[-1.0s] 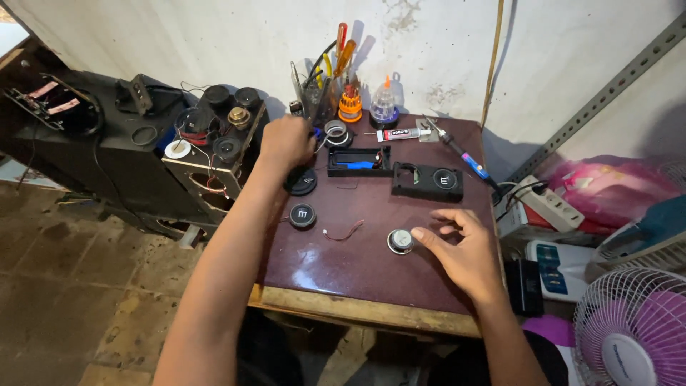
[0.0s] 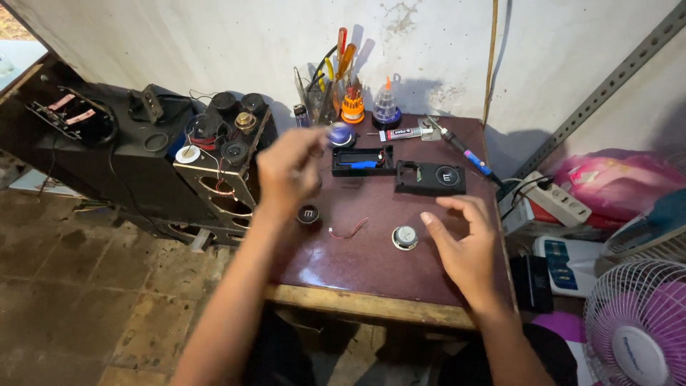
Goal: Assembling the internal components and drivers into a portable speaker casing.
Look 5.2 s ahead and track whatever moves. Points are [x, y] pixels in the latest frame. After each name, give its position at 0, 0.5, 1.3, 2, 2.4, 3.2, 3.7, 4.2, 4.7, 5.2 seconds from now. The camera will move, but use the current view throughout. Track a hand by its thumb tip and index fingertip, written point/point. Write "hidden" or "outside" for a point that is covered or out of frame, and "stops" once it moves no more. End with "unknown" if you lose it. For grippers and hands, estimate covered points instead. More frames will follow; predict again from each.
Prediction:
blue spool of solder wire: [340, 135] [415, 217] [425, 219] [551, 238] [545, 216] [345, 248] [296, 261] [297, 264] [295, 260] [295, 256]
left hand: [322, 143]/[332, 139] [394, 217]/[405, 212] [333, 181]/[337, 187] [330, 261]/[341, 267] [434, 378]/[430, 373] [345, 259]/[349, 244] [286, 267]/[297, 254] [298, 276]/[301, 255] [303, 267]/[297, 250] [392, 266]/[402, 261]
right hand: [424, 215]/[439, 200] [416, 228]/[422, 213] [430, 223]/[437, 218] [566, 251]/[536, 222] [549, 233]/[542, 221] [423, 265]/[415, 263] [417, 252]/[412, 250] [421, 273]/[413, 278] [419, 270]/[413, 270] [413, 265]/[408, 271]

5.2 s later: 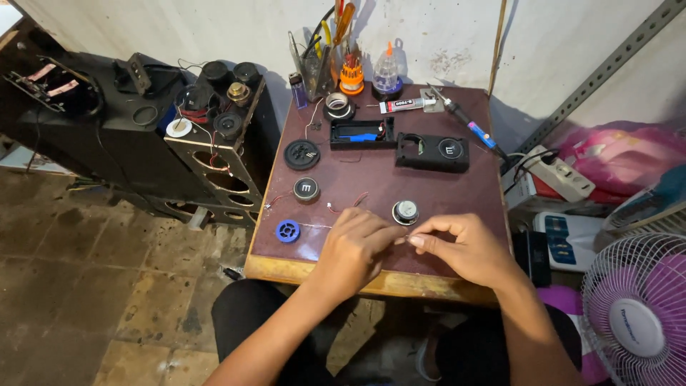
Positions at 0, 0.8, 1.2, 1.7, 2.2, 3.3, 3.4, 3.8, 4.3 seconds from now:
short red and black wire with white connector: [349, 205] [349, 205] [349, 205] [362, 196] hidden [418, 197] [418, 197] [419, 198] [412, 205]
left hand: [392, 239]/[402, 235] [392, 240]/[396, 241] [404, 249]/[407, 236] [359, 206]/[356, 199] [400, 198]/[404, 194] [399, 212]/[402, 202] [401, 215]/[404, 206] [398, 208]/[403, 198] [398, 207]/[404, 198]
right hand: [414, 239]/[408, 244] [430, 232]/[424, 235] [445, 239]/[439, 241] [448, 222]/[440, 213] [413, 220]/[415, 205] [424, 207]/[425, 199] [423, 208]/[424, 200] [419, 214]/[420, 204] [411, 212]/[413, 208]

